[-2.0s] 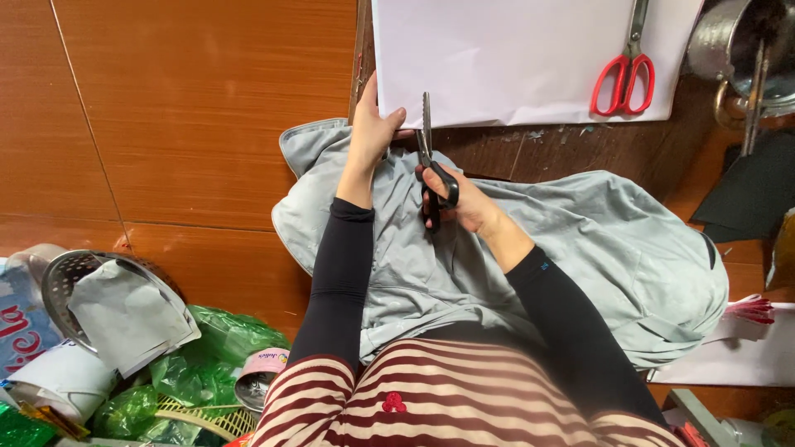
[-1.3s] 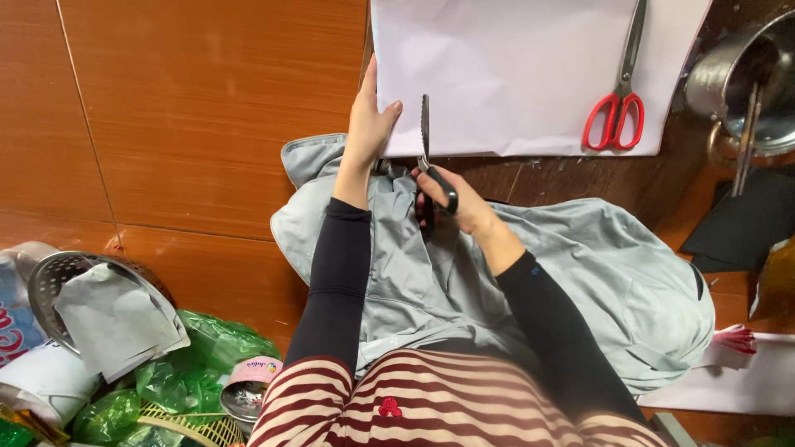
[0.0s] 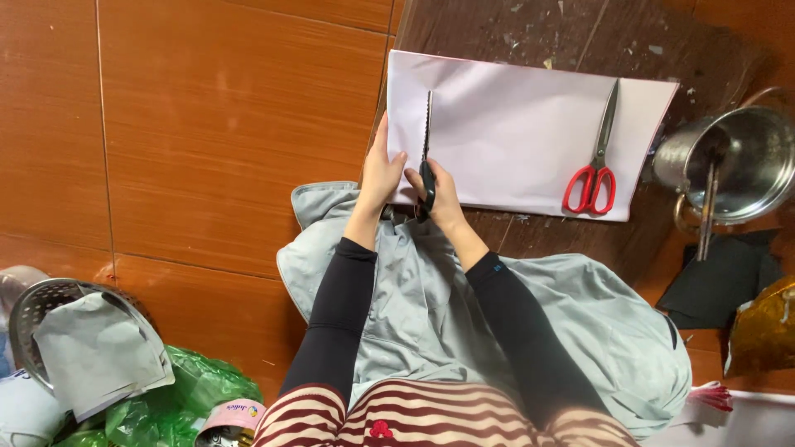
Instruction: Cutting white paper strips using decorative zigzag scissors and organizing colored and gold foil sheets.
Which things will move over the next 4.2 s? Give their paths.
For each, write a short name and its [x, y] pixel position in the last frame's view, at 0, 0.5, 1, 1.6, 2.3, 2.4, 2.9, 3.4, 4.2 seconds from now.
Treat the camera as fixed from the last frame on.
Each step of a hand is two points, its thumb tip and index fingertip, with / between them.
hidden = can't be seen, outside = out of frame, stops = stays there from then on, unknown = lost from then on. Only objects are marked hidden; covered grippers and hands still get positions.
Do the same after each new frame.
black zigzag scissors: [426, 159] [432, 118] [429, 102] [496, 270] [471, 270] [471, 266] [472, 259] [471, 239] [438, 230]
folded white paper stack: [527, 137] [529, 130] [546, 134] [546, 134] [538, 158] [542, 166] [544, 171] [543, 165] [509, 163]
white paper strip: hidden hidden [405, 108] [304, 105] [288, 130] stops
left hand: [403, 155]/[384, 112] [403, 148]/[387, 103] [403, 141]/[386, 98] [325, 136]/[276, 111] [445, 191]/[436, 178] [454, 203]/[445, 183] [456, 210]/[447, 189] [456, 210]/[448, 189] [413, 178]/[389, 132]
right hand: [408, 171]/[409, 166] [407, 132]/[427, 94] [406, 113]/[432, 74] [484, 283]/[496, 242] [465, 286]/[468, 246] [464, 284]/[468, 242] [453, 278]/[473, 239] [462, 259]/[466, 221] [431, 249]/[438, 213]

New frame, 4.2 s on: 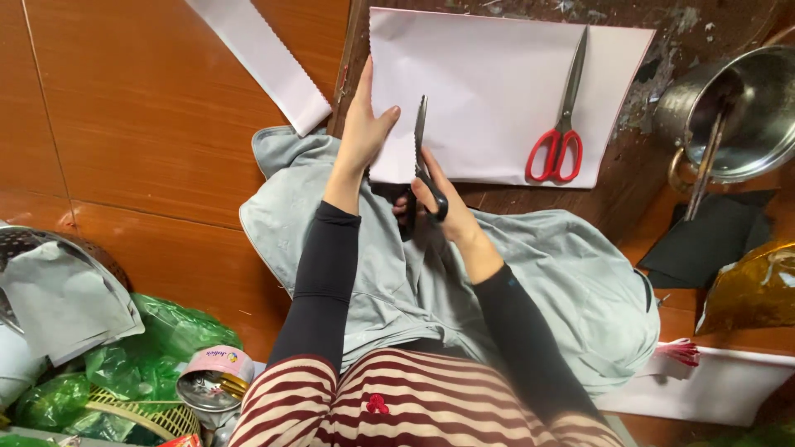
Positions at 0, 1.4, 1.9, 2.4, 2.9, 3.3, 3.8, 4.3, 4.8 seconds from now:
black zigzag scissors: [420, 166] [419, 108] [427, 63] [471, 210] [474, 267] [454, 284] [451, 259] [452, 244] [452, 214]
folded white paper stack: [499, 99] [504, 118] [523, 116] [523, 116] [523, 116] [505, 135] [505, 159] [508, 162] [514, 141]
white paper strip: hidden hidden [401, 79] [265, 57] [268, 75] stops
left hand: [396, 109]/[370, 53] [396, 114]/[376, 61] [395, 112]/[377, 58] [285, 73]/[227, 26] [414, 156]/[397, 134] [429, 174]/[423, 162] [440, 194]/[432, 170] [442, 195]/[433, 171] [443, 193]/[427, 142]
right hand: [411, 185]/[420, 150] [393, 124]/[424, 87] [402, 89]/[434, 50] [455, 225]/[472, 184] [464, 281]/[481, 240] [452, 306]/[455, 256] [449, 276]/[449, 235] [437, 265]/[451, 222] [436, 235]/[451, 196]

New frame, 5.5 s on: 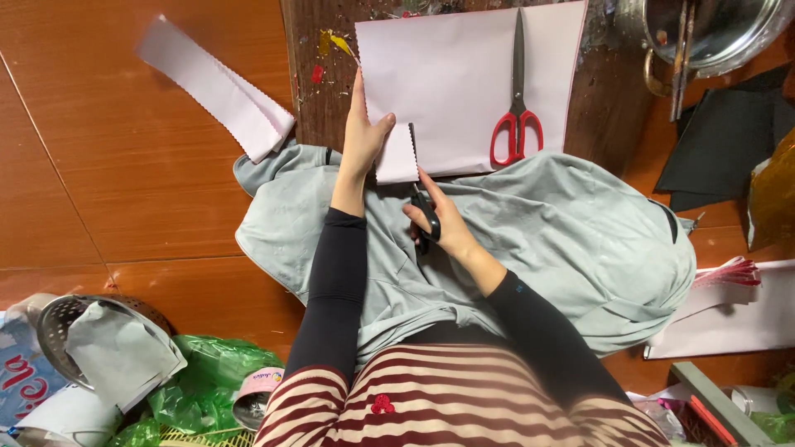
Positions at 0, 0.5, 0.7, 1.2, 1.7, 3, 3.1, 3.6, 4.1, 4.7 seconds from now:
black zigzag scissors: [420, 199] [413, 171] [416, 139] [413, 119] [406, 87] [467, 168] [471, 171] [470, 182] [443, 219] [442, 213]
folded white paper stack: [467, 92] [469, 90] [469, 96] [468, 86] [483, 84] [486, 70] [487, 73] [477, 72] [468, 107] [469, 108]
white paper strip: hidden hidden hidden hidden [369, 83] [212, 108] stops
left hand: [392, 118]/[361, 66] [391, 114]/[357, 65] [391, 116]/[362, 66] [390, 120]/[358, 62] [389, 120]/[359, 65] [404, 122]/[389, 110] [418, 128]/[404, 119] [427, 140]/[420, 115] [426, 162]/[415, 133] [428, 162]/[418, 133]
right hand: [406, 210]/[418, 165] [395, 177]/[410, 133] [411, 158]/[415, 124] [400, 135]/[414, 92] [390, 103]/[405, 59] [451, 178]/[471, 143] [453, 181]/[472, 146] [454, 198]/[466, 159] [446, 229]/[440, 198] [429, 227]/[438, 185]

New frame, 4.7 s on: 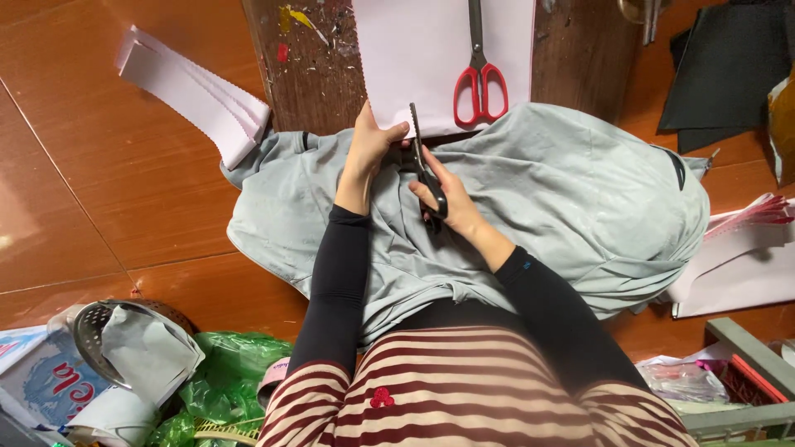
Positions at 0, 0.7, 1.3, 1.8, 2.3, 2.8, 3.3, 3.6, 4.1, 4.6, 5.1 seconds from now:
black zigzag scissors: [424, 171] [421, 115] [417, 74] [423, 38] [426, 59] [440, 144] [452, 188] [447, 199] [441, 182] [434, 166] [428, 161]
folded white paper stack: [445, 62] [449, 39] [451, 44] [457, 44] [471, 32] [471, 32] [481, 41] [457, 45] [454, 72] [448, 71] [434, 64]
white paper strip: hidden hidden hidden hidden [259, 20] [199, 106] stops
left hand: [408, 123]/[395, 95] [408, 119]/[398, 90] [401, 116]/[377, 74] [406, 116]/[379, 70] [315, 86]/[264, 56] [285, 85]/[262, 71] [447, 102]/[437, 91] [419, 109]/[412, 86] [426, 132]/[414, 108] [421, 132]/[409, 106] [402, 86]/[371, 39]
right hand: [410, 186]/[418, 144] [410, 135]/[416, 97] [398, 98]/[408, 57] [403, 61]/[418, 21] [407, 73]/[424, 28] [427, 159]/[441, 118] [444, 211]/[454, 166] [444, 222]/[444, 181] [436, 194]/[436, 159] [428, 177]/[430, 143] [416, 177]/[422, 134]

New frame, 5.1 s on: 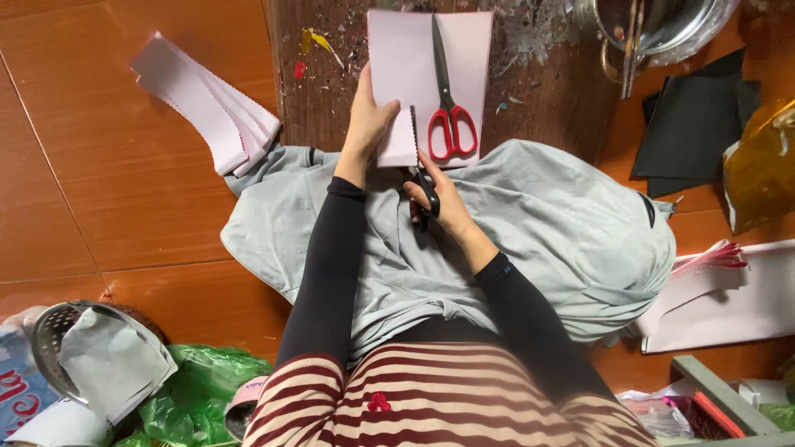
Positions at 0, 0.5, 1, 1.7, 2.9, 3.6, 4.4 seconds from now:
black zigzag scissors: [419, 174] [420, 151] [417, 128] [413, 84] [525, 80] stops
red-handled scissors: [447, 102] [447, 102] [447, 102] [447, 102] [444, 101] [582, 97] [582, 97]
folded white paper stack: [429, 87] [431, 95] [431, 95] [447, 85] [447, 85] [447, 85] [439, 84]
white paper strip: hidden hidden hidden [386, 98] [198, 88] [204, 99] [204, 99]
left hand: [399, 104]/[374, 60] [398, 112]/[375, 65] [397, 116]/[377, 69] [397, 117]/[380, 73] [240, 84]/[203, 69] [403, 118]/[400, 106] [422, 132]/[405, 99]
right hand: [407, 185]/[414, 147] [404, 162]/[414, 128] [398, 139]/[411, 104] [394, 90]/[410, 57] [444, 135]/[452, 97] [547, 122]/[549, 103] [454, 143]/[457, 127]

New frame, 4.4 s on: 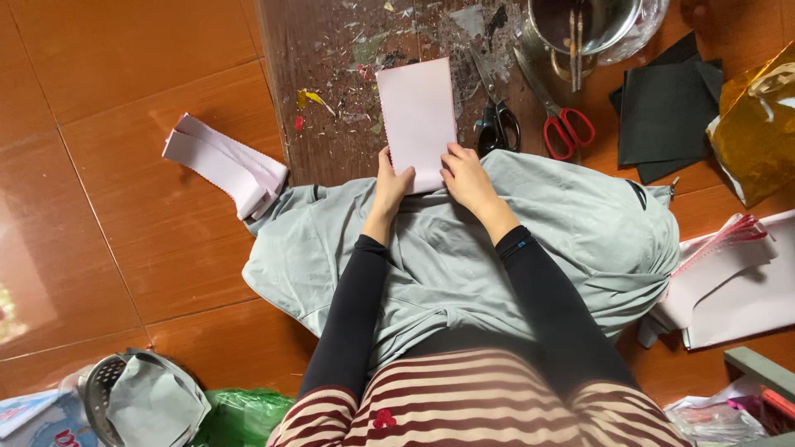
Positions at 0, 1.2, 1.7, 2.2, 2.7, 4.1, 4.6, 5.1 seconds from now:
black zigzag scissors: [494, 109] [446, 229] [417, 213] [408, 196] [406, 206] [398, 155] [487, 129] [551, 108]
folded white paper stack: [417, 124] [377, 122] [388, 131] [393, 135] [389, 145] [416, 144] [405, 145] [405, 145]
white paper strip: hidden hidden hidden hidden hidden [379, 162] [323, 152] [229, 178]
left hand: [412, 167]/[394, 143] [384, 165]/[357, 145] [391, 174]/[364, 150] [395, 179]/[372, 154] [378, 162]/[356, 138] [388, 178]/[370, 145] [341, 160]/[318, 137] [244, 187]/[220, 172]
right hand: [440, 171]/[440, 157] [439, 238]/[441, 212] [401, 233]/[409, 214] [394, 207]/[397, 212] [392, 217]/[395, 218] [380, 170]/[385, 162] [479, 157]/[497, 132] [580, 140]/[568, 106]

